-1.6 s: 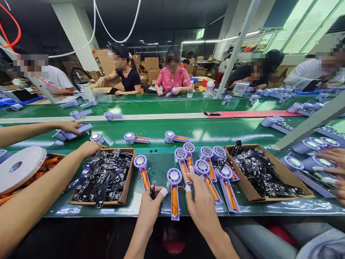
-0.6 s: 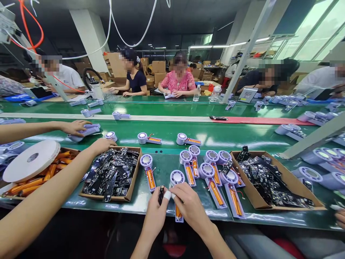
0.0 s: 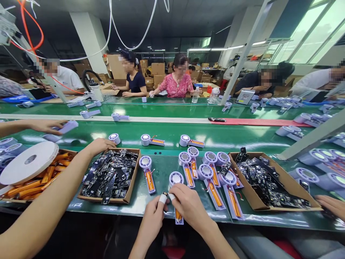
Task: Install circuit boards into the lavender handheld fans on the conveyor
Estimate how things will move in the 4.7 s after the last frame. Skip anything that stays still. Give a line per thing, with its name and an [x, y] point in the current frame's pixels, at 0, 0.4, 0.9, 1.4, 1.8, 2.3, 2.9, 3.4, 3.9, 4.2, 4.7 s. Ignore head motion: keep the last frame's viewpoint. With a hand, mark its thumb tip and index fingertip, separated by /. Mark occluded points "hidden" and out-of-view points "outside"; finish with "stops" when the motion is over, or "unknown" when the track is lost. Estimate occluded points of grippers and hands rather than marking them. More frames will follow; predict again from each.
left hand: [167, 195]/[168, 205] [169, 199]/[171, 208] [167, 200]/[172, 206] [165, 197]/[170, 204] [164, 200]/[170, 203] [164, 199]/[168, 207] [166, 199]/[167, 210] [163, 199]/[165, 194] [164, 198]/[164, 191] [164, 199]/[164, 191] [166, 201]/[169, 194]
right hand: [175, 195]/[170, 196] [175, 197]/[169, 197] [175, 195]/[170, 197] [176, 195]/[170, 196] [177, 194]/[173, 197] [175, 192]/[172, 193] [174, 193]/[169, 194] [189, 195]/[185, 185] [175, 192]/[169, 188] [175, 193]/[168, 193] [176, 191]/[171, 193]

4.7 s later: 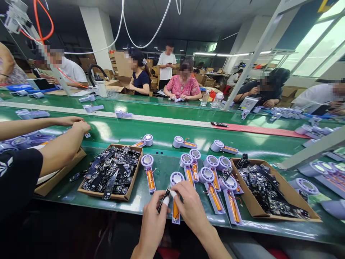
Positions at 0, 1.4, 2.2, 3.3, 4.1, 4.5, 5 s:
lavender handheld fan: [176, 191] [176, 191] [176, 191] [176, 191] [177, 191] [172, 198] [169, 196]
black circuit board: [163, 200] [164, 196] [162, 196] [166, 197] [189, 214] [189, 216] [190, 213]
left hand: [166, 200]/[169, 194] [161, 203]/[169, 189] [164, 197]/[166, 186] [166, 203]/[171, 194] [167, 201]/[170, 189] [180, 199]/[181, 192] [172, 196]/[170, 187]
right hand: [176, 192]/[171, 193] [182, 191]/[177, 187] [176, 191]/[171, 189] [175, 195]/[170, 193] [180, 188]/[176, 184] [175, 194]/[172, 192] [179, 194]/[180, 187]

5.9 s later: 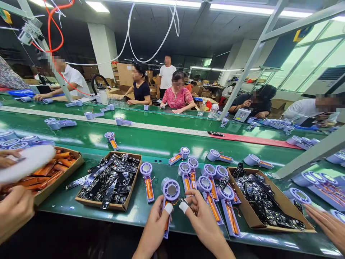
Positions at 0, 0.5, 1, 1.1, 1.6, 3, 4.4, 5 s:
lavender handheld fan: [169, 204] [170, 205] [172, 207] [173, 207] [171, 204] hidden [168, 197] [171, 194]
black circuit board: [188, 209] [182, 223] [181, 221] [181, 221] [180, 218] [177, 217] [174, 211] [174, 206]
left hand: [173, 204]/[171, 195] [171, 204]/[173, 200] [172, 207]/[175, 201] [175, 209]/[174, 199] [173, 206]/[168, 196] unknown
right hand: [184, 204]/[182, 197] [184, 228]/[180, 228] [179, 209]/[183, 230] [180, 209]/[183, 229] [177, 218]/[177, 207] [185, 231]/[179, 211] [175, 226]/[176, 192] [178, 210]/[178, 196]

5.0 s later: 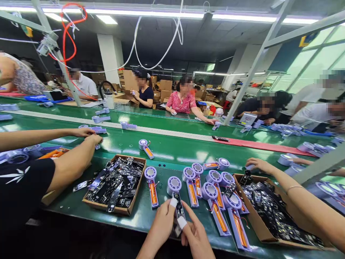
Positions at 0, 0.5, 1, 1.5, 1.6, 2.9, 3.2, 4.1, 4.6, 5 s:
lavender handheld fan: [175, 199] [177, 191] stops
black circuit board: [178, 212] [178, 203] [178, 195] stops
lavender handheld fan: [152, 185] [152, 185] [159, 197] [167, 205] [167, 204] [169, 204] [168, 207] [167, 213] stops
black circuit board: hidden hidden hidden [137, 204] [143, 200] [157, 215] [147, 214] [153, 212] [149, 216] [152, 218]
left hand: [177, 200]/[180, 205] [162, 212]/[162, 197] [112, 179]/[117, 181] [134, 200]/[141, 196] [139, 206]/[144, 206] [165, 209]/[168, 204] [164, 210]/[167, 209] [157, 213]/[160, 217] [155, 215]/[156, 214] [153, 220]/[159, 213]
right hand: [182, 216]/[182, 202] [176, 201]/[170, 192] [164, 202]/[158, 195] [178, 207]/[169, 204] [181, 206]/[172, 202] [185, 211]/[179, 211] [174, 217]/[161, 209] [168, 215]/[161, 215] [168, 214]/[162, 215] [167, 211]/[164, 215]

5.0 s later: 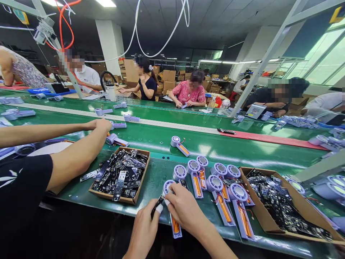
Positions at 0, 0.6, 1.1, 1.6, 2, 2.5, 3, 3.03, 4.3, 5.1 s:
left hand: [158, 208]/[163, 203] [160, 208]/[166, 203] [162, 205]/[169, 203] [156, 208]/[158, 205] [155, 212]/[162, 197] [163, 211]/[168, 213] [165, 212]/[170, 211] [165, 212]/[170, 211] [163, 209]/[160, 197] [162, 210]/[167, 202]
right hand: [171, 201]/[168, 205] [170, 200]/[167, 204] [170, 201]/[164, 204] [185, 203]/[177, 196] [182, 202]/[175, 202] [174, 191]/[172, 193] [171, 214]/[160, 211] [171, 213]/[161, 211] [172, 205]/[168, 207] [171, 205]/[164, 202]

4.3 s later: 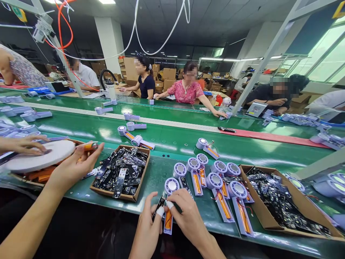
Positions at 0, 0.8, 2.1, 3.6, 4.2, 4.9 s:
black circuit board: [158, 207] [156, 209] hidden [153, 208] [171, 223] [184, 219]
left hand: [163, 206]/[159, 195] [162, 207]/[167, 200] [156, 211]/[166, 199] [160, 206]/[166, 203] [158, 204]/[165, 200] [167, 206]/[170, 197]
right hand: [171, 202]/[167, 204] [170, 202]/[164, 199] [170, 197]/[167, 194] [167, 202]/[161, 205] [171, 204]/[167, 201] [179, 201]/[177, 198]

